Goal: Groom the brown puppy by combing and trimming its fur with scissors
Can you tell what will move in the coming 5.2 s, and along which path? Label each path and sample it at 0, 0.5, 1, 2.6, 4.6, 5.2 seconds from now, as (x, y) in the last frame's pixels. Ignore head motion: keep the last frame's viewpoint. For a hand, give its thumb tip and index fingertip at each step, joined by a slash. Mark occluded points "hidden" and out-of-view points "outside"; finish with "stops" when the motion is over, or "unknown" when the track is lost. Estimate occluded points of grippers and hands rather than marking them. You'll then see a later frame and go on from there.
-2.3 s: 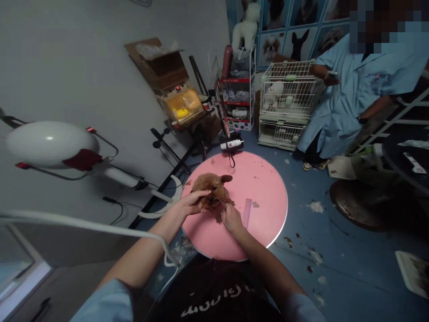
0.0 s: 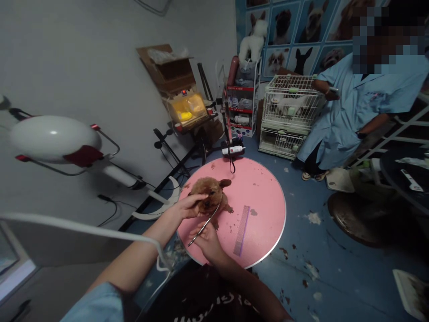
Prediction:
curved steel grooming scissors: (208, 222) (211, 220) (239, 236) (227, 185) hidden (229, 187)
right hand: (191, 238)/(199, 229) (195, 238)/(204, 227) (241, 240)/(243, 238) (241, 178)/(236, 180) unknown

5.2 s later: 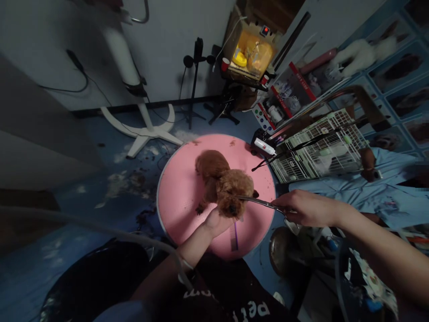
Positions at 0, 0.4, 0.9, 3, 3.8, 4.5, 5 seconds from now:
curved steel grooming scissors: (265, 204) (272, 183) (237, 215) (219, 247) (259, 211) (212, 262) (213, 248)
purple grooming comb: (234, 235) (234, 235) (234, 235) (238, 230) (254, 196) (220, 227) (235, 227)
right hand: (288, 214)/(276, 219) (267, 203)/(267, 195) (233, 223)/(238, 221) (225, 240)/(221, 238) (268, 203)/(266, 206) (229, 238)/(227, 241) (228, 237)/(225, 236)

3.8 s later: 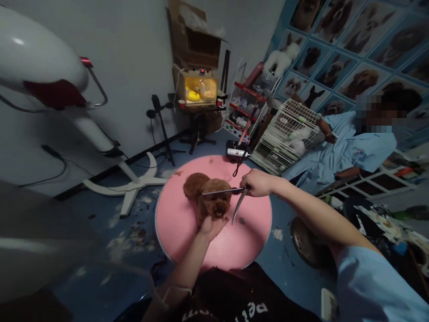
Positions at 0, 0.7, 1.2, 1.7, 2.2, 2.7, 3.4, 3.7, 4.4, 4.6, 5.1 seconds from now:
curved steel grooming scissors: (240, 202) (219, 264) (218, 253) (223, 249) (219, 274) (244, 225) (251, 245) (242, 229) (237, 201) (232, 200) (242, 199)
purple grooming comb: (227, 191) (213, 230) (227, 225) (229, 224) (222, 235) (246, 229) stops
brown puppy: (208, 196) hidden hidden hidden (210, 193) (211, 191) (211, 193) (211, 191) (210, 187) (210, 191) (214, 191)
right hand: (244, 193)/(244, 196) (228, 238)/(227, 242) (227, 238)/(226, 239) (225, 246)/(222, 244) (225, 246)/(222, 246) (245, 229)/(242, 231) (273, 260)/(260, 257) (265, 238)/(249, 238) (222, 208)/(222, 208) (218, 198)/(218, 202) (227, 197)/(226, 203)

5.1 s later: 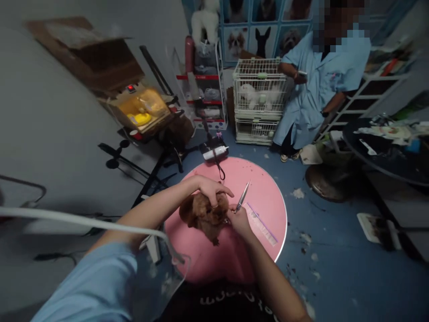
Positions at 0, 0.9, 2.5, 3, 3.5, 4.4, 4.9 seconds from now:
curved steel grooming scissors: (240, 202) (202, 237) (207, 236) (205, 235) (204, 234) (207, 237) (208, 238)
brown puppy: (206, 214) (209, 220) (208, 224) (208, 224) (208, 226) stops
left hand: (213, 202)/(229, 197) (211, 222)/(226, 222) (211, 224)/(229, 227) (212, 223)/(229, 226) (212, 225)/(229, 227) (208, 225)/(228, 229) (206, 225)/(227, 231)
right hand: (224, 210)/(226, 215) (188, 241)/(197, 232) (198, 243)/(202, 232) unknown

